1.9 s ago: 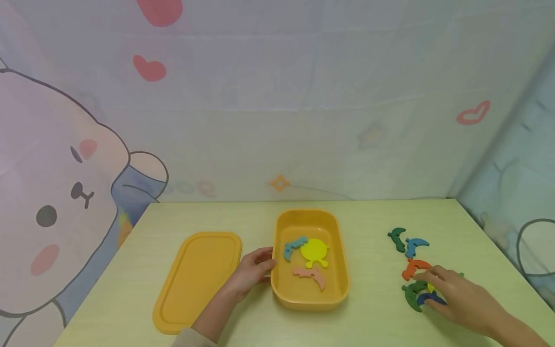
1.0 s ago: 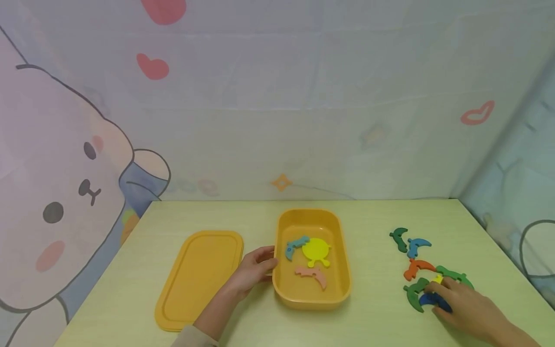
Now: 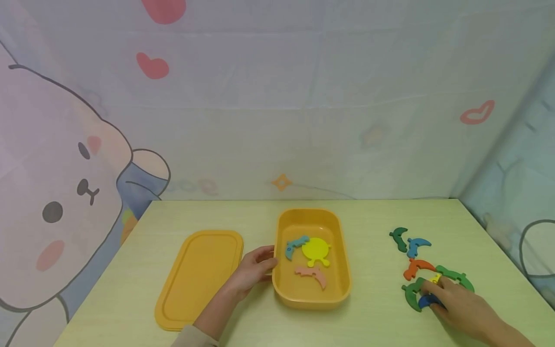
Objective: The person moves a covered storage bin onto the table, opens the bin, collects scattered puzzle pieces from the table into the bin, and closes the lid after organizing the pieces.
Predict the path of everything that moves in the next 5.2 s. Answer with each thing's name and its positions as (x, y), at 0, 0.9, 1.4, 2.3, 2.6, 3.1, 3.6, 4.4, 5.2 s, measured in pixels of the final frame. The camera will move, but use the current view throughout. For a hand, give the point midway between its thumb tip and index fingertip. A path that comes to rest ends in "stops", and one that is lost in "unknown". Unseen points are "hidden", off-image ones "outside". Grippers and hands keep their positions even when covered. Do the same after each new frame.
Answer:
dark blue puzzle piece: (430, 300) (416, 280) (397, 263) (358, 247) (347, 245) (329, 249) (314, 257) (300, 267) (300, 283)
right hand: (414, 294) (402, 276) (386, 259) (351, 245) (339, 244) (324, 247) (312, 252) (296, 264) (290, 258)

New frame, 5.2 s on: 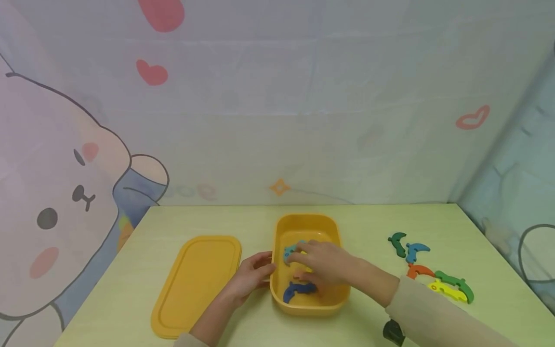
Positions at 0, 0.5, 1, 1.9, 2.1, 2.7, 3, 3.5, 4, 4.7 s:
right hand: (288, 263) (306, 257) (319, 248) (361, 246) (368, 254) (383, 268) (389, 274) (396, 289) (398, 293) (390, 293)

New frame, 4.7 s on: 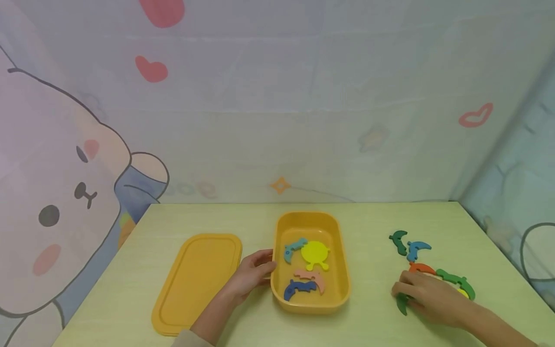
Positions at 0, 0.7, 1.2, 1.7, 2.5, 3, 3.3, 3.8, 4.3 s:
olive green puzzle piece: (403, 300) (393, 295) (386, 280) (377, 263) (361, 241) (343, 237) (333, 239) (321, 240) (309, 242)
right hand: (391, 291) (382, 288) (378, 274) (369, 258) (352, 240) (335, 238) (326, 239) (316, 239) (304, 241)

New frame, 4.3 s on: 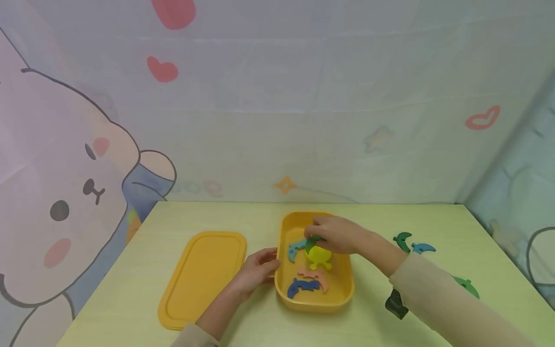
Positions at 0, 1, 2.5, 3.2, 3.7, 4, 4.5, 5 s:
olive green puzzle piece: (312, 241) (303, 247) (299, 265) stops
right hand: (308, 240) (299, 244) (329, 236) (352, 241) (371, 245) (385, 246) (407, 245) (415, 260)

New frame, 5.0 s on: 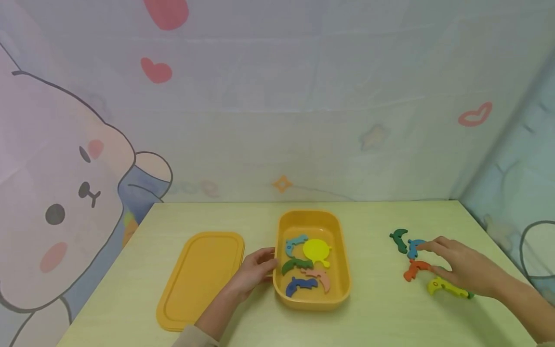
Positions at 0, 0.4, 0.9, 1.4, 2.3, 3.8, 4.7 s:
curved yellow puzzle piece: (447, 285) (447, 285) (441, 282) (438, 283) (434, 285) (414, 252) (391, 236)
right hand: (411, 256) (418, 270) (421, 282) (420, 280) (419, 281) (401, 251) (381, 235)

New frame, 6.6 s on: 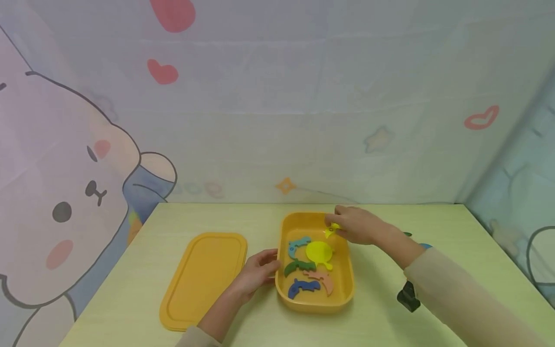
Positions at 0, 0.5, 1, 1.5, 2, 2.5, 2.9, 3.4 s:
curved yellow puzzle piece: (333, 228) (321, 230) (311, 233) (310, 236) (312, 254) stops
right hand: (327, 228) (317, 229) (308, 232) (306, 234) (307, 231) (316, 226) (329, 221) (350, 220)

